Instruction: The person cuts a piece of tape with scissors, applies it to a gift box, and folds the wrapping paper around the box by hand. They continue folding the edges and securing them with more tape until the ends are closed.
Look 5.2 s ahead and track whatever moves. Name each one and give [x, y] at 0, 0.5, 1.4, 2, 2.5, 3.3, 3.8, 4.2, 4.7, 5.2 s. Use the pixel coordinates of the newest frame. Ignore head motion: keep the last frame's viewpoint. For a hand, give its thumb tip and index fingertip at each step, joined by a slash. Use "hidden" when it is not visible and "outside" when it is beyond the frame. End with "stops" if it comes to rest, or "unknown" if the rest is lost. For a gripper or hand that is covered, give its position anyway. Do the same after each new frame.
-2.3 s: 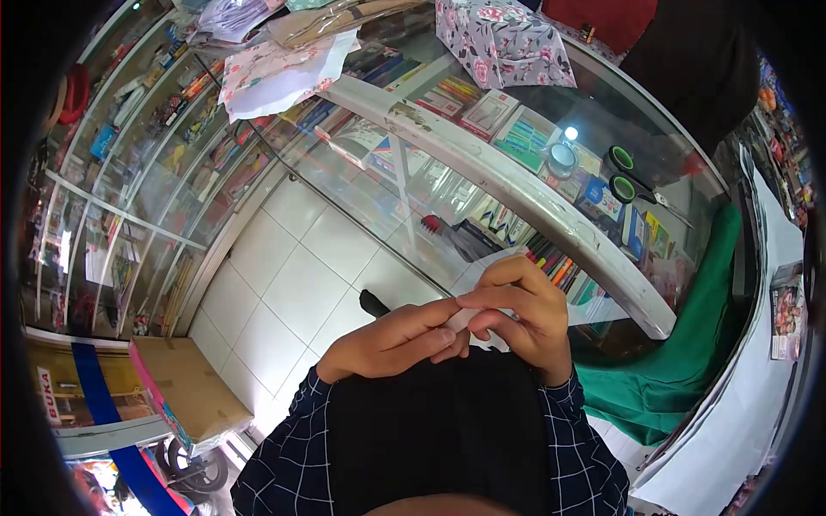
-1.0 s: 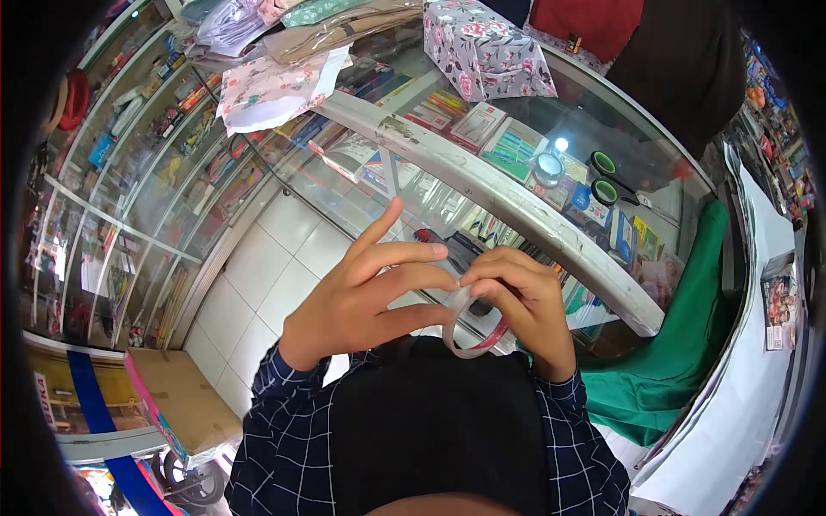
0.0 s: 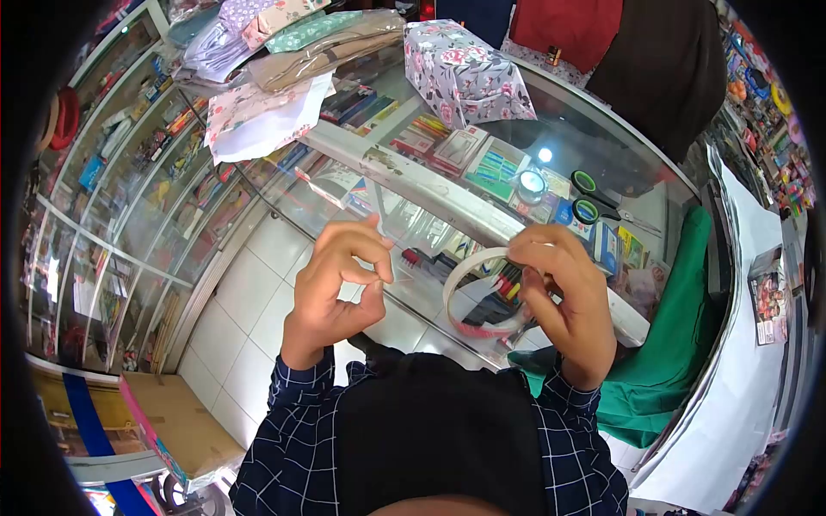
roll of clear tape: [488, 294] [501, 284] [489, 223] [511, 198] [530, 167] [526, 179] stops
green and black scissors: [603, 206] [603, 206] [603, 206] [603, 206] [603, 206] [610, 247] [637, 245] [644, 251] [470, 319] [457, 282]
left hand: [376, 277]/[366, 284] [399, 249]/[354, 200] [318, 190]/[284, 158] [344, 195]/[319, 142] [346, 233]/[305, 152] [352, 292]/[327, 235] [370, 285]/[322, 247] [350, 264]/[298, 234] [339, 236]/[292, 201] [339, 236]/[295, 201]
right hand: [530, 279]/[516, 252] [534, 276]/[517, 254] [522, 259]/[526, 247] [509, 247]/[531, 240] [521, 196]/[536, 192] [620, 243]/[612, 232] [644, 284]/[654, 264] [659, 285]/[660, 269] [484, 396]/[457, 346] [456, 332]/[443, 320]

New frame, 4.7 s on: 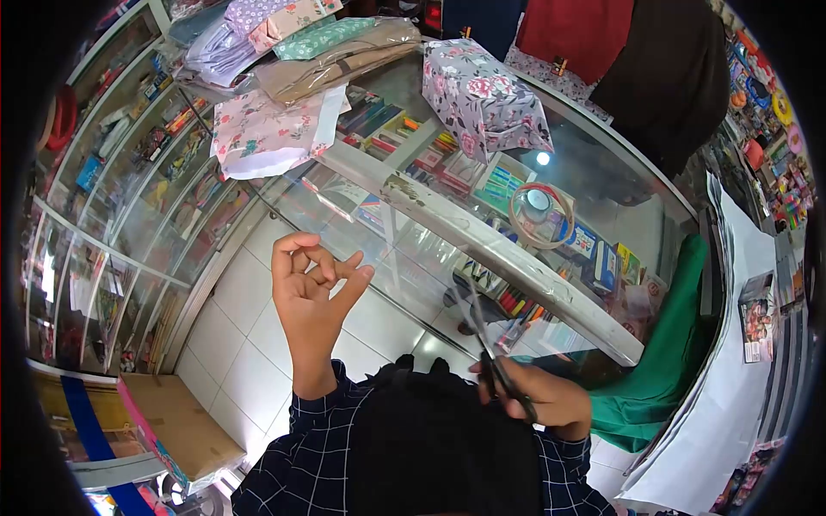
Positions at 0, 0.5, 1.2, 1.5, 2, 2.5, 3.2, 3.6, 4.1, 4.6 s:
green and black scissors: [487, 346] [476, 313] [483, 309] [497, 292] [610, 311] [624, 246] [615, 251] stops
piece of clear tape: hidden hidden hidden [309, 284] [324, 255] [341, 226] [423, 249] [468, 211] [516, 148] [535, 218]
left hand: [367, 271]/[319, 236] [366, 269]/[321, 235] [365, 268]/[323, 229] [333, 300]/[292, 236] [318, 280]/[283, 234] [319, 205]/[334, 184] [297, 229]/[293, 201] [320, 205]/[282, 175] [383, 169]/[336, 137] [440, 146]/[405, 110]
right hand: [499, 415]/[473, 369] [475, 359]/[461, 346] [481, 353]/[468, 341] [541, 332]/[467, 337] [624, 363]/[585, 313] [621, 262]/[627, 242] [437, 249]/[426, 239] [489, 206]/[468, 205] [542, 152]/[530, 149] [563, 235]/[542, 214]

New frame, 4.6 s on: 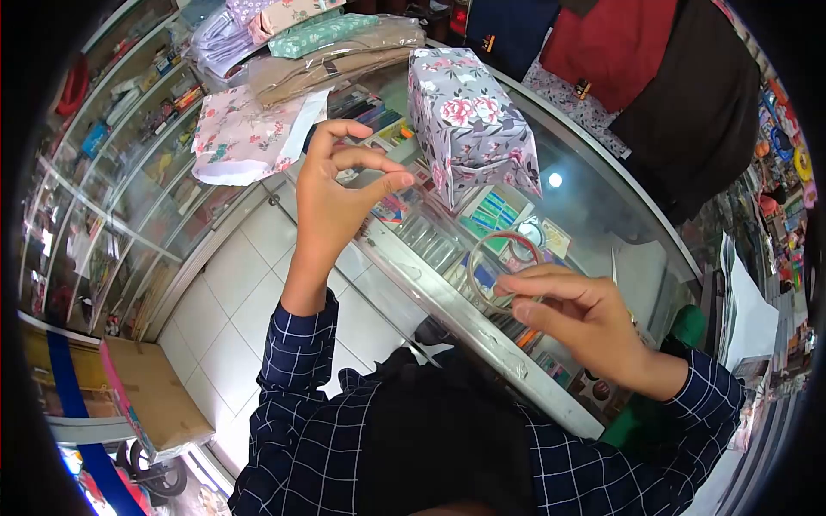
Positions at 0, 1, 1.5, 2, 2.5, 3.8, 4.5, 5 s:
gift box in grey floral paper: [470, 123] [475, 118] [484, 114] [485, 115] [470, 113] [411, 127] stops
piece of clear tape: [493, 286] hidden hidden [586, 211] [586, 183] [497, 141] [488, 126] [492, 133]
left hand: [403, 178]/[366, 132] [449, 164]/[442, 123] [480, 171]/[526, 156] [486, 132]/[537, 115] [564, 147]/[533, 121] [473, 141]/[485, 130] [480, 124]/[506, 102] [476, 122]/[506, 101]
right hand: [523, 313]/[503, 283] [537, 324]/[512, 275] [547, 310]/[524, 275] [597, 237]/[582, 222] [591, 190]/[585, 189] [507, 151]/[502, 150] [487, 137]/[483, 135] [497, 137]/[493, 136]

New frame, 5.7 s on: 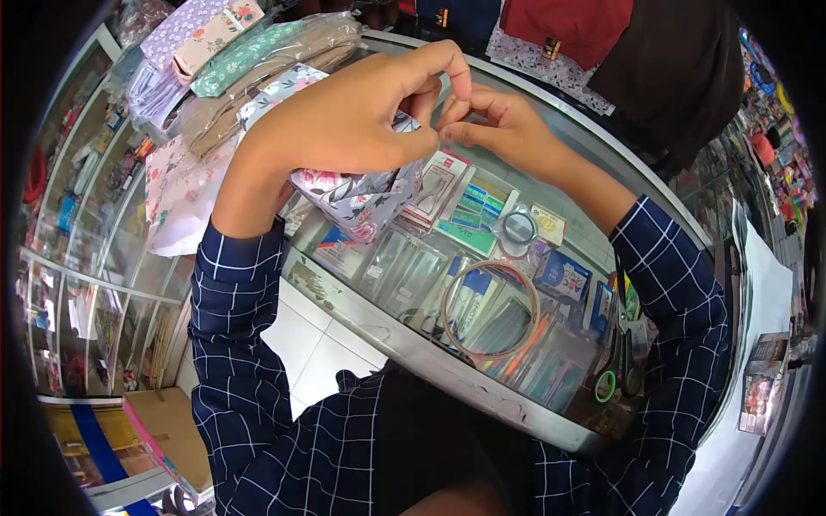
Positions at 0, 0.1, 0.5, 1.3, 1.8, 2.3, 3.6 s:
gift box in grey floral paper: [341, 155] [343, 153] [346, 154] [334, 164] [324, 162] [323, 162] [386, 146]
left hand: [417, 133]/[454, 99] [421, 134]/[457, 101] [426, 139]/[454, 112] [393, 153]/[420, 148] [343, 223]/[330, 143] [327, 233]/[324, 146] [385, 157]/[286, 10]
right hand: [443, 134]/[439, 132] [438, 132]/[434, 131] [434, 145]/[419, 134] [402, 171]/[402, 117] [386, 225]/[340, 152] [365, 216]/[338, 146] [462, 23]/[356, 67]

